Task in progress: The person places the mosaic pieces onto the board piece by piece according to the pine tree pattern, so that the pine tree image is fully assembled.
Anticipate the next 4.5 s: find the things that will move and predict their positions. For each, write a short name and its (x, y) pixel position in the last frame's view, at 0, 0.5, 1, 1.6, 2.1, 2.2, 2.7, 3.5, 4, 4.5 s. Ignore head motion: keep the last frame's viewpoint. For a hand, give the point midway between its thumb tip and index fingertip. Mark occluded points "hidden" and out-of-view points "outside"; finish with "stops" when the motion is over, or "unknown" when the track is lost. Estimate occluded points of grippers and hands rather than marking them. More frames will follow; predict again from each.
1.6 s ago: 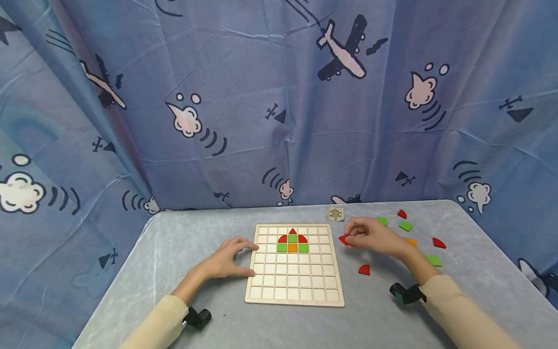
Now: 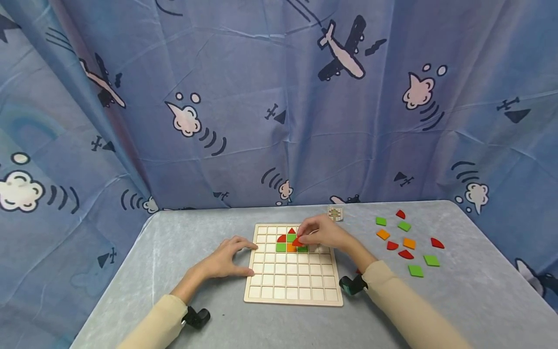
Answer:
red quarter-circle mosaic piece: (297, 242) (282, 241) (273, 245) stops
right hand: (308, 238) (293, 237) (283, 240) (281, 242) (281, 244) (281, 244) (281, 244) (282, 245) (287, 242) (317, 241)

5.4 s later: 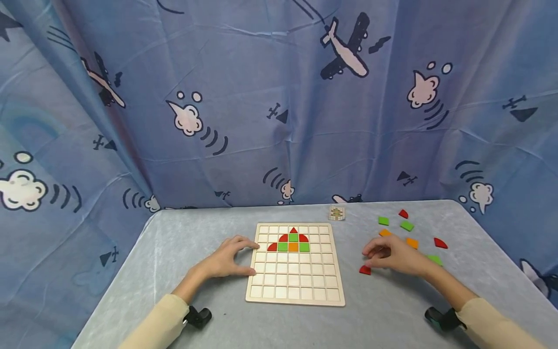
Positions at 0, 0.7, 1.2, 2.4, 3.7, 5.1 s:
red quarter-circle mosaic piece: (365, 270) (365, 270) (366, 270) (355, 259) (325, 248) (315, 247)
right hand: (372, 259) (373, 266) (374, 269) (363, 259) (335, 245) (325, 247)

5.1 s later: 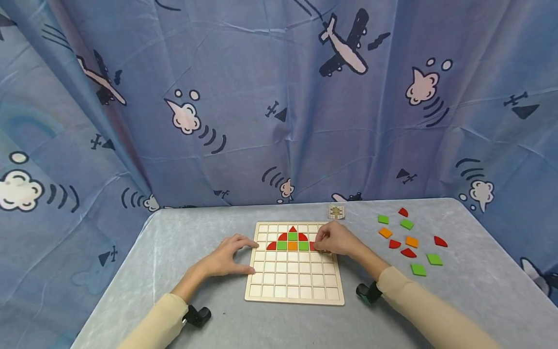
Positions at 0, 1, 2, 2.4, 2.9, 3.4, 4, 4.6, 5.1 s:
green square mosaic piece: hidden hidden (418, 270) (418, 270) (418, 270) (418, 269) (416, 269) (400, 251) (369, 244)
right hand: (324, 246) (344, 241) (404, 247) (415, 257) (420, 265) (422, 270) (418, 269) (402, 252) (376, 244)

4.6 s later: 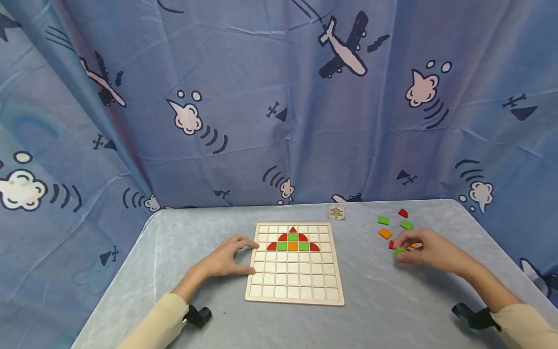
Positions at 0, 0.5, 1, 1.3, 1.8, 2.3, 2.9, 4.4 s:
green square mosaic piece: (400, 252) (370, 245) (347, 247) (336, 249) (318, 251) (303, 254) (295, 257) (293, 257)
right hand: (403, 253) (377, 245) (355, 246) (345, 247) (328, 249) (314, 251) (304, 255) (303, 257)

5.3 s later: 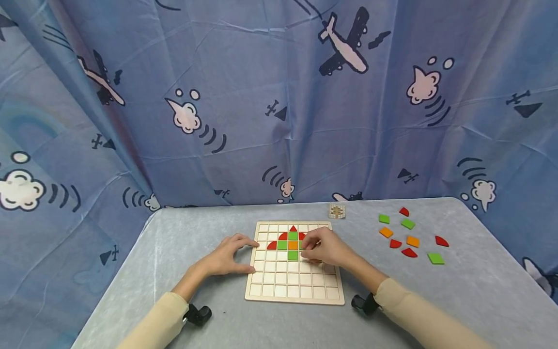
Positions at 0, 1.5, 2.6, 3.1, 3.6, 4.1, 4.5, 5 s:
red quarter-circle mosaic piece: (410, 253) hidden (407, 251) (407, 251) (408, 251) (404, 244) (389, 239) (367, 246)
right hand: (311, 253) (401, 246) (413, 250) (412, 252) (413, 252) (410, 247) (395, 239) (376, 244)

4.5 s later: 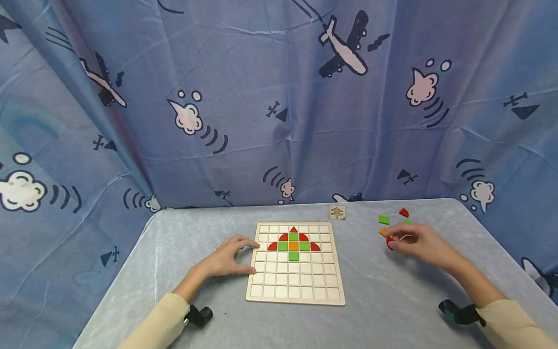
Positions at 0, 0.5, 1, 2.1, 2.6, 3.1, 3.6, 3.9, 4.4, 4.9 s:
red quarter-circle mosaic piece: (390, 239) (368, 246) (350, 247) (313, 250) (296, 254) (287, 256) stops
right hand: (395, 239) (376, 244) (358, 245) (323, 247) (306, 250) (296, 251) stops

